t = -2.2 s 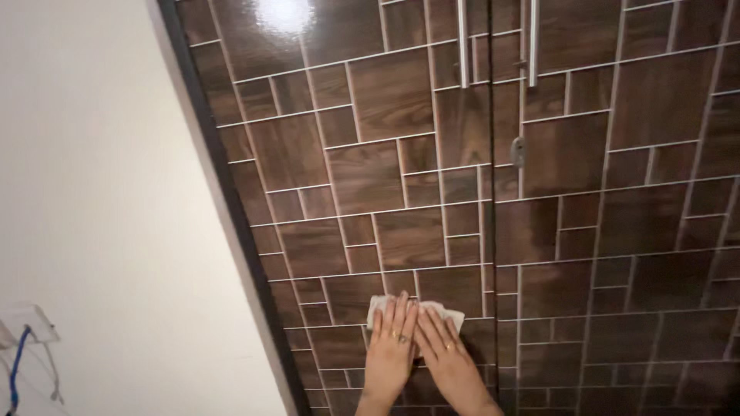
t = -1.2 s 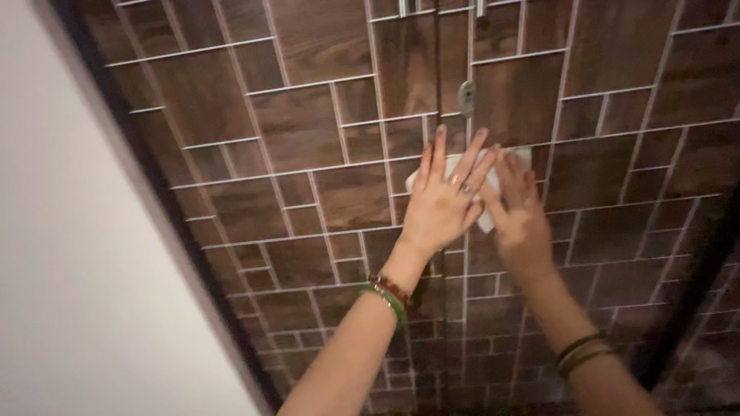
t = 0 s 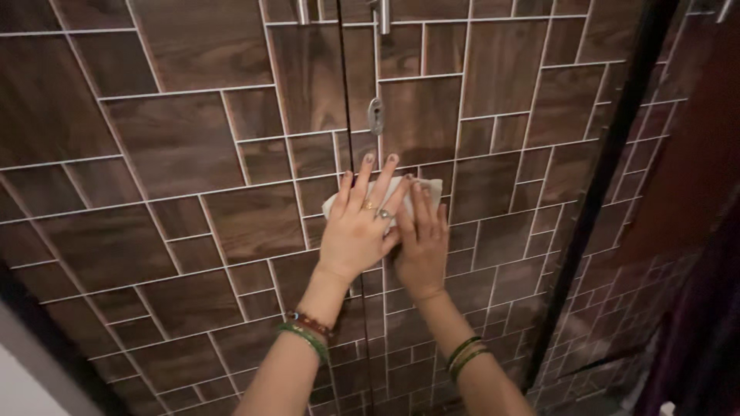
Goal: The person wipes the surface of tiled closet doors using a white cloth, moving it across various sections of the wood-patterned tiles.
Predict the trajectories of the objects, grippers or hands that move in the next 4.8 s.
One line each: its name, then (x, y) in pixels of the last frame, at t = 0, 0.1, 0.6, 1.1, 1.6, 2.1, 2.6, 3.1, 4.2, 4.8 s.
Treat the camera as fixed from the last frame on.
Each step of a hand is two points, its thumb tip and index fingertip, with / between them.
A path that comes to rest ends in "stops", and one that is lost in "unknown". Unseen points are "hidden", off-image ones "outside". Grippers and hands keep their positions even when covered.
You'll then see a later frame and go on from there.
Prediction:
white cloth: (387, 199) (389, 199) (391, 201) (388, 205) (403, 213) (444, 246) (403, 200) (480, 229) (487, 243) (471, 163)
left hand: (398, 225)/(407, 176) (400, 225)/(409, 176) (402, 225)/(411, 177) (398, 229)/(405, 180) (396, 222)/(392, 178) (383, 222)/(388, 184) (377, 220)/(381, 179) (378, 221)/(385, 183) stops
right hand: (398, 225)/(399, 198) (399, 225)/(402, 199) (401, 228)/(402, 205) (400, 229)/(399, 202) (407, 229)/(417, 212) (441, 264)/(460, 228) (409, 209)/(410, 175) (476, 247)/(496, 209) (479, 263)/(509, 224) (478, 184)/(488, 135)

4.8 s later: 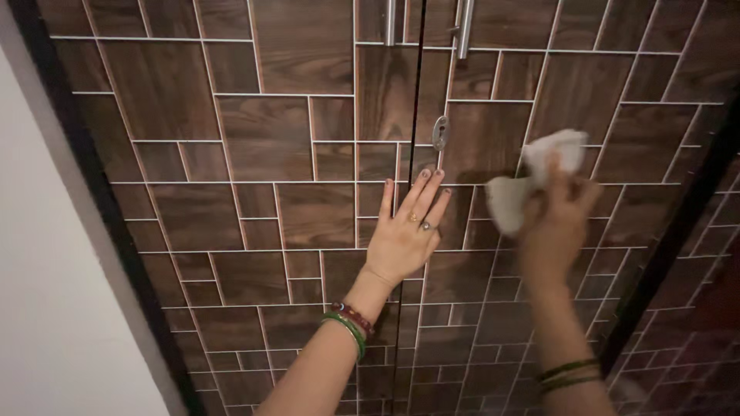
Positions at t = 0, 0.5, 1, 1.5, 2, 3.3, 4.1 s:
white cloth: (534, 178) (507, 245) (589, 167) (523, 260) (547, 221) (472, 269) (507, 237)
right hand: (539, 201)/(557, 151) (495, 263)/(524, 223) (582, 190)/(603, 146) (511, 278)/(549, 246) (533, 241)/(567, 205) (464, 274)/(495, 248) (497, 251)/(539, 215)

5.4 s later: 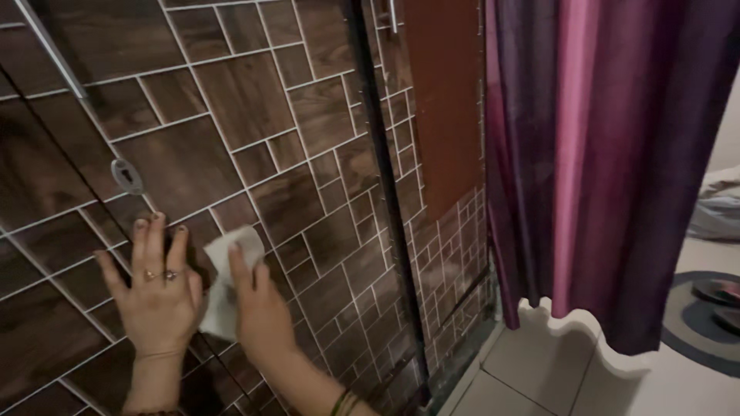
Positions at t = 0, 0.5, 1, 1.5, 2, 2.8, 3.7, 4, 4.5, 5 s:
white cloth: (229, 277) (332, 165) (234, 256) (341, 178) (188, 258) outside outside outside (49, 351) outside
left hand: (184, 265)/(179, 231) (177, 270)/(169, 230) (170, 280)/(158, 237) (159, 286)/(147, 243) (145, 308)/(137, 260) outside outside outside outside/(50, 347) outside
right hand: (247, 302)/(237, 248) (338, 176)/(343, 138) (258, 283)/(247, 225) (342, 191)/(351, 147) (202, 279)/(190, 225) outside outside outside (41, 408)/(53, 327) outside

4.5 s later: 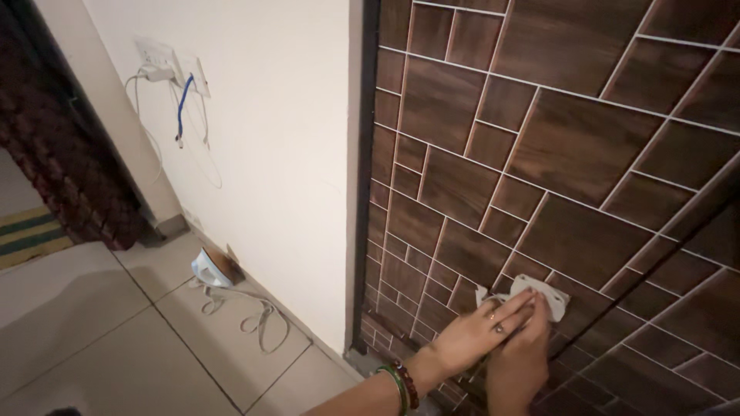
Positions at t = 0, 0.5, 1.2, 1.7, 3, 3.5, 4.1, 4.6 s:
white cloth: (527, 298) (473, 289) (369, 243) (428, 232) (411, 272) (429, 182) (584, 273) (486, 292)
left hand: (493, 334)/(531, 302) (437, 310)/(467, 294) (358, 272)/(367, 240) (421, 263)/(437, 233) (377, 296)/(414, 275) (409, 222)/(431, 180) (531, 303)/(599, 282) (447, 313)/(491, 300)
right hand: (498, 317)/(543, 295) (442, 301)/(471, 284) (364, 259)/(376, 237) (428, 251)/(446, 228) (402, 281)/(422, 273) (425, 198)/(441, 179) (556, 284)/(608, 279) (476, 307)/(505, 296)

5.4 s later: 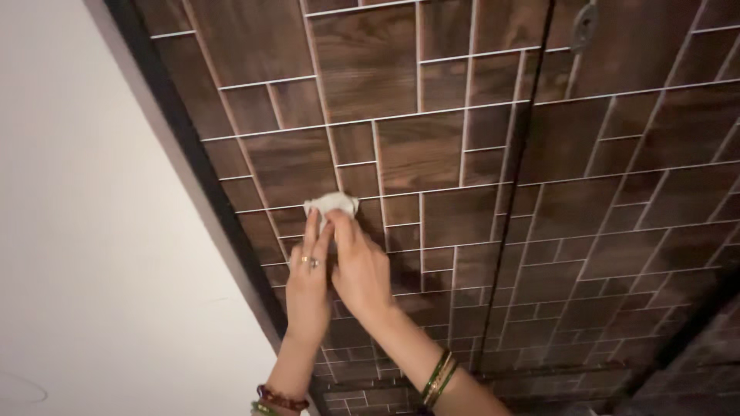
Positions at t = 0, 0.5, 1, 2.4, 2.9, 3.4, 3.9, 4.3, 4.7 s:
white cloth: (331, 210) (460, 183) (402, 276) (400, 263) (320, 281) (380, 175) (528, 251) (517, 234) (650, 216)
left hand: (323, 268)/(329, 220) (437, 231)/(466, 176) (393, 303)/(398, 282) (398, 303)/(405, 270) (326, 320)/(323, 291) (388, 228)/(391, 183) (510, 296)/(531, 272) (501, 280)/(523, 251) (612, 256)/(650, 232)
right hand: (338, 258)/(334, 215) (447, 214)/(471, 173) (394, 303)/(407, 272) (405, 289)/(411, 252) (328, 304)/(329, 280) (394, 203)/(390, 164) (528, 274)/(551, 249) (527, 254)/(538, 230) (642, 234)/(682, 205)

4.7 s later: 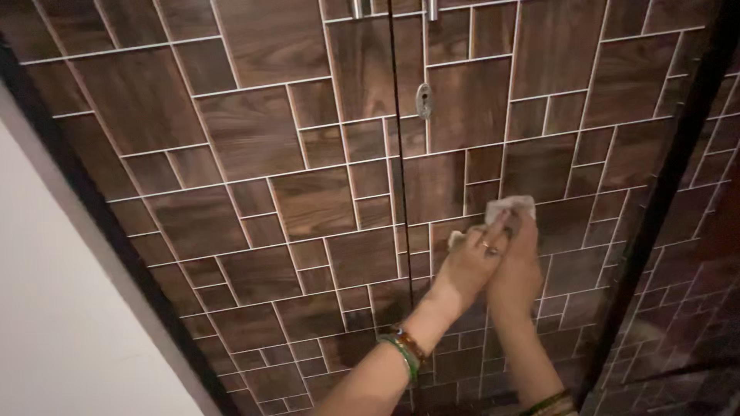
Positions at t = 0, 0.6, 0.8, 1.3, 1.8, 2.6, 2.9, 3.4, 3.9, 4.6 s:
white cloth: (499, 218) (484, 227) (521, 158) (617, 208) (463, 315) (278, 341) (279, 338) (292, 307) (282, 294) (290, 291)
left hand: (481, 258)/(503, 233) (453, 276)/(473, 249) (493, 227)/(515, 191) (586, 249)/(607, 229) (449, 343)/(453, 335) (259, 363)/(261, 353) (244, 367)/(250, 347) (290, 353)/(285, 327) (300, 336)/(291, 297) (300, 327)/(287, 294)
right hand: (492, 234)/(518, 207) (472, 251)/(491, 223) (513, 191)/(532, 157) (594, 231)/(618, 205) (446, 329)/(473, 308) (274, 357)/(295, 324) (272, 372)/(298, 336) (285, 340)/(290, 302) (303, 318)/(292, 290) (306, 315)/(296, 286)

